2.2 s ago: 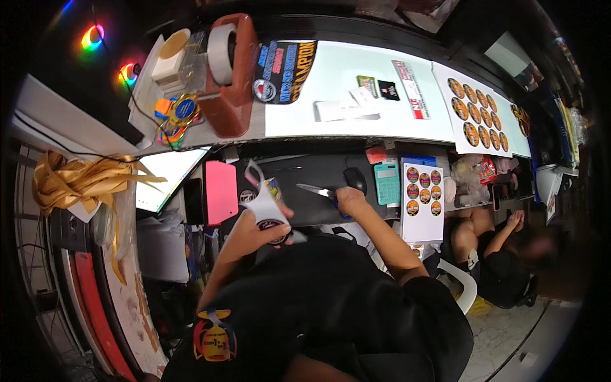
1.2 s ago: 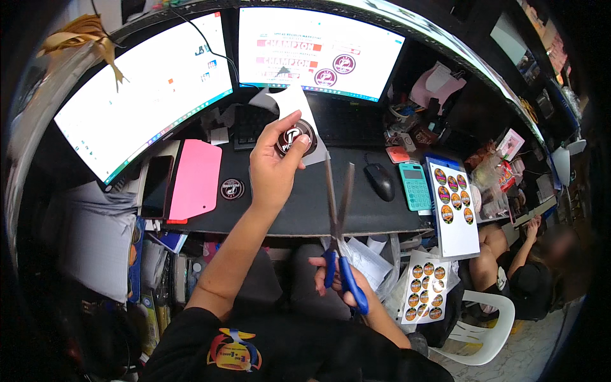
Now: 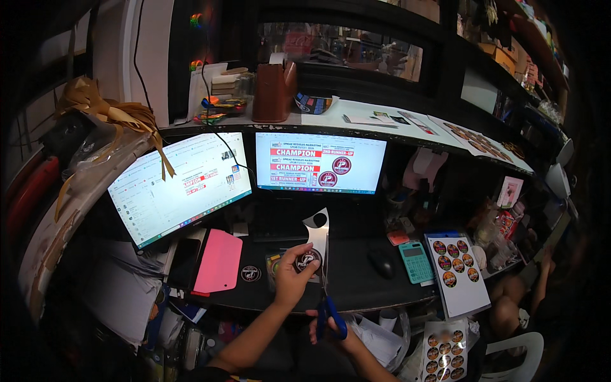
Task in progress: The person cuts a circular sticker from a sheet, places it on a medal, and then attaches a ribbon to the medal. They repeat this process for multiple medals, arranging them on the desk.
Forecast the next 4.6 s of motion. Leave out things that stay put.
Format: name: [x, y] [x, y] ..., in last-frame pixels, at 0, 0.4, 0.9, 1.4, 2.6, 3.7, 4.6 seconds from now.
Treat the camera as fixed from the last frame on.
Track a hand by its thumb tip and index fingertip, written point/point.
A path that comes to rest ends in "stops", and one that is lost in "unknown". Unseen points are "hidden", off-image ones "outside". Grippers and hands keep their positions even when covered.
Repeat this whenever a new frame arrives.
blue-handled scissors: [325, 294] [327, 293] [329, 296] [328, 290] [329, 290] [328, 289] [342, 291]
round maroon logo sticker: [307, 261] [315, 265] [316, 269] [314, 258] [313, 251] [304, 251] [305, 252]
white sticker sheet with cut-out holes: [318, 234] [325, 238] [327, 244] [325, 236] [325, 219] [313, 220] [319, 221]
left hand: [318, 264]/[313, 246] [323, 265]/[318, 249] [325, 270]/[317, 252] [322, 258]/[314, 242] [322, 253]/[310, 230] [313, 253]/[299, 231] [314, 255]/[303, 231]
right hand: [329, 318]/[309, 313] [327, 315]/[310, 310] [328, 320]/[309, 316] [327, 310]/[308, 307] [330, 317]/[308, 309] [336, 323]/[316, 315] [355, 324]/[338, 317]

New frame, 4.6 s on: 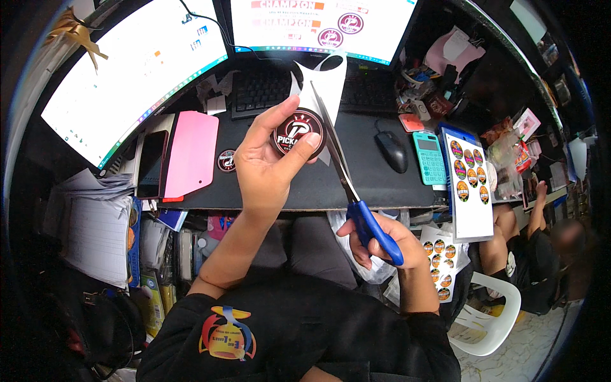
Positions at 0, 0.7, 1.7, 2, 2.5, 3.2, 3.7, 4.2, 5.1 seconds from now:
blue-handled scissors: [351, 194] [339, 195] [342, 187] [348, 187] [359, 189] [374, 191] [380, 189] [380, 184] [390, 190]
round maroon logo sticker: [299, 134] [300, 128] [298, 140] [296, 140] [295, 141] [301, 147] [302, 148] [313, 157] [317, 165]
white sticker sheet with cut-out holes: [323, 86] [338, 91] [348, 109] [350, 111] [357, 117] [371, 129] [374, 131] [382, 139] [384, 141]
left hand: [314, 139]/[297, 101] [303, 119]/[312, 121] [308, 128]/[312, 124] [308, 128]/[312, 125] [312, 130]/[316, 125] [320, 136]/[324, 132] [322, 135]/[327, 138] [335, 148]/[338, 142] [341, 158]/[347, 149]
right hand: [368, 248]/[343, 231] [339, 248]/[322, 225] [357, 243]/[330, 226] [364, 244]/[340, 227] [378, 242]/[355, 227] [397, 242]/[372, 226] [408, 235]/[380, 224] [407, 234]/[376, 220] [423, 232]/[390, 223]

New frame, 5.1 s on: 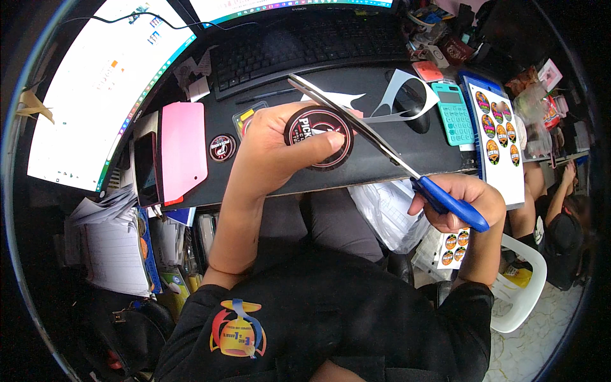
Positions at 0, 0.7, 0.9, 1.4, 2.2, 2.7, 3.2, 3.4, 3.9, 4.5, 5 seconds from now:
blue-handled scissors: [409, 170] [412, 166] [416, 127] [387, 125] stops
round maroon logo sticker: [319, 138] [321, 140] [324, 137] [321, 141] [219, 150] stops
white sticker sheet with cut-out holes: [396, 103] [394, 105] [374, 100] [346, 114] [322, 161] [430, 241] hidden hidden hidden hidden hidden
clear plastic lid: hidden [256, 132] [256, 132] [256, 132] [256, 132] [256, 132] [256, 132] [258, 134] [300, 124] [302, 121] [310, 119]
clear plastic tray of colorful stickers: [246, 122] [246, 122] [246, 122] [246, 122] [246, 122] [246, 122] [246, 122] [236, 156] [246, 151] stops
left hand: [337, 139]/[347, 121] [337, 144]/[345, 126] [333, 131]/[339, 115] [327, 149]/[323, 139] [329, 185]/[337, 172] [386, 264]/[399, 246] [232, 137]/[224, 122] [228, 134]/[231, 122] [254, 141]/[243, 127] [253, 134]/[237, 121] [279, 135]/[269, 109]
right hand: [450, 227]/[411, 209] [446, 215]/[417, 199] [426, 172]/[425, 154] [405, 158]/[409, 138] [323, 152]/[320, 102] [427, 212]/[415, 215] [384, 194]/[386, 192] [263, 151]/[282, 110] [285, 112]/[292, 103] [314, 120]/[321, 89] [324, 114]/[331, 89]

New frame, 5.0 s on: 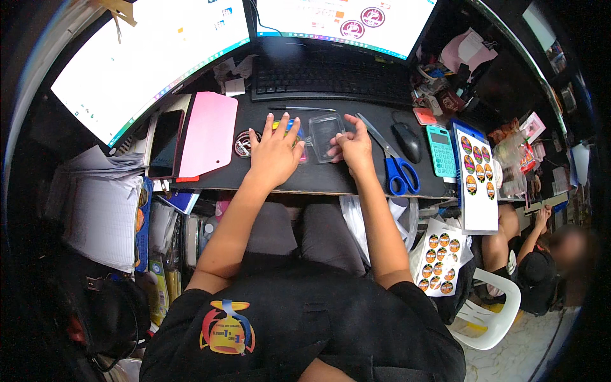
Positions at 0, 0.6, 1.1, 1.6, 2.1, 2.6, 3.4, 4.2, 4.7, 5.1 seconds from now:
clear plastic lid: [327, 138] [320, 137] [321, 137] [332, 141] [337, 145] [343, 160] [368, 161] [370, 150] [361, 145] [360, 149]
clear plastic tray of colorful stickers: [288, 139] [288, 138] [292, 139] [290, 139] [289, 139] [289, 139] [296, 138] [301, 139] stops
strip of clear tape: hidden hidden hidden [311, 137] [312, 142] [315, 152] [340, 158] [338, 156] [355, 163] [353, 158]
left hand: [301, 144]/[296, 120] [307, 163]/[295, 127] [300, 153]/[295, 138] [297, 138]/[289, 127] [298, 136]/[288, 130] [294, 134]/[285, 130] [320, 146]/[308, 127] [348, 150]/[348, 151] [352, 152]/[354, 154] [355, 155]/[355, 151]
right hand: [338, 136]/[347, 117] [334, 143]/[344, 119] [334, 140]/[335, 122] [342, 144]/[332, 137] [347, 149]/[336, 143] [352, 165]/[341, 160] [378, 164]/[376, 153] [370, 172]/[387, 164] [364, 174]/[367, 176] [371, 167]/[370, 166]

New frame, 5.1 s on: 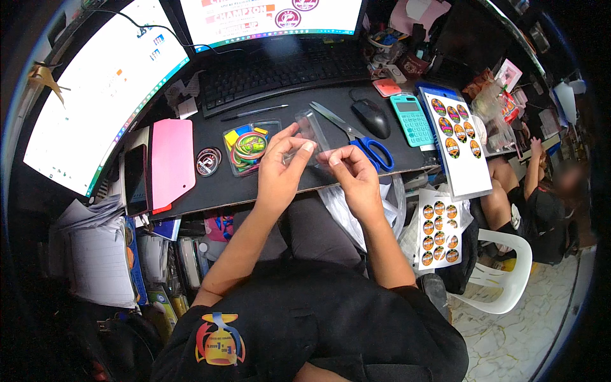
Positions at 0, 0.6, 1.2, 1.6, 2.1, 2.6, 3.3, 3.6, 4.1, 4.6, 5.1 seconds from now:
clear plastic lid: [313, 140] [331, 155] [338, 157] [351, 165] [356, 163] [353, 161] [302, 155] [302, 168] [312, 163] [310, 141] [320, 146]
strip of clear tape: [305, 153] [303, 157] [310, 157] [301, 158] [321, 166] [316, 169] [315, 166] [315, 163] [299, 160] [293, 151] hidden
left hand: [310, 148]/[311, 143] [314, 157]/[315, 152] [292, 151]/[299, 153] [265, 147]/[260, 152] [336, 181]/[322, 156] [312, 165]/[315, 162] [308, 167]/[309, 166] [310, 165]/[308, 164] [292, 154]/[291, 152] [288, 154]/[286, 129] [344, 221]/[360, 202]
right hand: [330, 156]/[330, 155] [344, 153]/[343, 158] [363, 157]/[363, 161] [383, 164]/[383, 168] [377, 167]/[383, 171] [380, 160]/[384, 163] [314, 183]/[320, 131] [322, 170]/[322, 126] [340, 156]/[335, 126] [323, 159]/[300, 151] [344, 207]/[336, 205]

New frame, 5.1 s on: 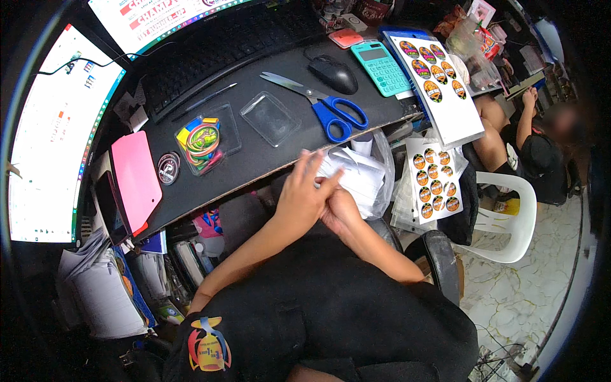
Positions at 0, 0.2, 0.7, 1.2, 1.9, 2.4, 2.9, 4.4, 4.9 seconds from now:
clear plastic tray of colorful stickers: [201, 143] [201, 143] [201, 143] [197, 142] [192, 149] [192, 149] [192, 149] [201, 143] [214, 136]
clear plastic tray with green sticker: [221, 133] [221, 133] [221, 133] [229, 128] [228, 126] [229, 126] [234, 128] [223, 116] [193, 148]
left hand: [324, 194]/[338, 171] [331, 207]/[349, 189] [226, 162]/[194, 107] [247, 128]/[224, 104] [244, 136]/[235, 113] [266, 135]/[252, 109] [257, 142]/[251, 127] [212, 138]/[189, 115] [175, 141]/[172, 120]
right hand: [323, 178]/[314, 177] [332, 181]/[322, 180] [351, 167]/[349, 160] [342, 168]/[341, 167] [352, 172]/[353, 169] [344, 173]/[354, 176] [264, 151]/[262, 116] [231, 143]/[230, 127] [236, 143]/[240, 116]

